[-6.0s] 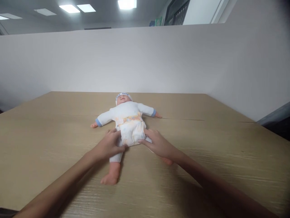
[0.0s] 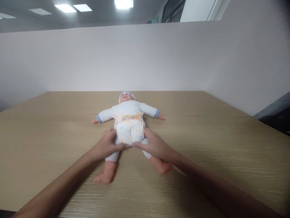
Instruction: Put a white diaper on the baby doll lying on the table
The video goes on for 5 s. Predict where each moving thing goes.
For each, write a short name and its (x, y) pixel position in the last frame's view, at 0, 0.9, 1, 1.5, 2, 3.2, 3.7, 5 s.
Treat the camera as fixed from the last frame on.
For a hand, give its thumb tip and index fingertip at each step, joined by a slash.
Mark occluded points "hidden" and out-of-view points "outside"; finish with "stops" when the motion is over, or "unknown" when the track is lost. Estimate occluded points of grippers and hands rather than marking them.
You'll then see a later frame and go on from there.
left hand: (129, 144)/(125, 136) (127, 140)/(125, 141) (127, 141)/(124, 141) (121, 130)/(121, 140) (121, 128)/(121, 138) (127, 143)/(126, 140) (126, 143)/(126, 138) (128, 149)/(125, 144)
right hand: (132, 143)/(133, 135) (133, 141)/(132, 135) (134, 141)/(132, 135) (137, 131)/(139, 140) (137, 130)/(140, 139) (135, 138)/(132, 132) (135, 142)/(133, 132) (136, 147)/(135, 135)

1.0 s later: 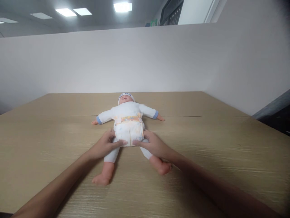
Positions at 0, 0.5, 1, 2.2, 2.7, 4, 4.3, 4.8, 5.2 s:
left hand: (127, 141)/(124, 142) (120, 130)/(121, 141) (120, 129)/(120, 139) (126, 143)/(125, 141) (125, 144)/(126, 139) (127, 150)/(124, 145) (125, 147)/(120, 147) (125, 145)/(127, 139) (125, 145)/(127, 139)
right hand: (133, 142)/(131, 136) (136, 131)/(138, 141) (136, 131)/(139, 140) (134, 139)/(131, 132) (134, 143)/(132, 133) (136, 148)/(134, 136) (135, 146)/(137, 141) stops

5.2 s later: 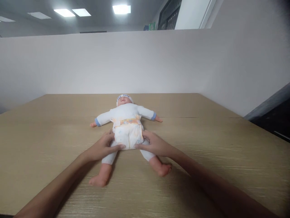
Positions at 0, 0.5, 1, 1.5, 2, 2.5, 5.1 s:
baby doll in white outfit: (127, 125) (126, 124) (127, 123) (127, 123) (127, 123) (126, 124) outside
white diaper with orange print: (128, 134) (128, 135) (128, 134) (129, 134) (128, 133) (127, 135) outside
left hand: (123, 146)/(125, 139) (124, 143)/(124, 139) (118, 135)/(119, 143) (117, 134)/(114, 136) (106, 122)/(100, 116) (108, 121)/(105, 118) outside
right hand: (135, 146)/(134, 140) (134, 141)/(134, 139) (137, 134)/(133, 134) (138, 134)/(140, 134) (152, 118)/(156, 114) (147, 119)/(147, 113) outside

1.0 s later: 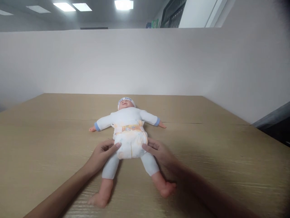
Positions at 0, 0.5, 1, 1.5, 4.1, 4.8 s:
baby doll in white outfit: (129, 130) (130, 130) (129, 129) (127, 129) outside outside
white diaper with orange print: (130, 142) (131, 141) (130, 140) (129, 141) outside outside
left hand: (120, 144)/(120, 152) (119, 142)/(116, 144) (106, 127)/(100, 121) (109, 125)/(105, 122) outside outside
right hand: (141, 145)/(136, 143) (141, 144)/(143, 143) (156, 125)/(160, 120) (150, 124)/(150, 118) outside outside

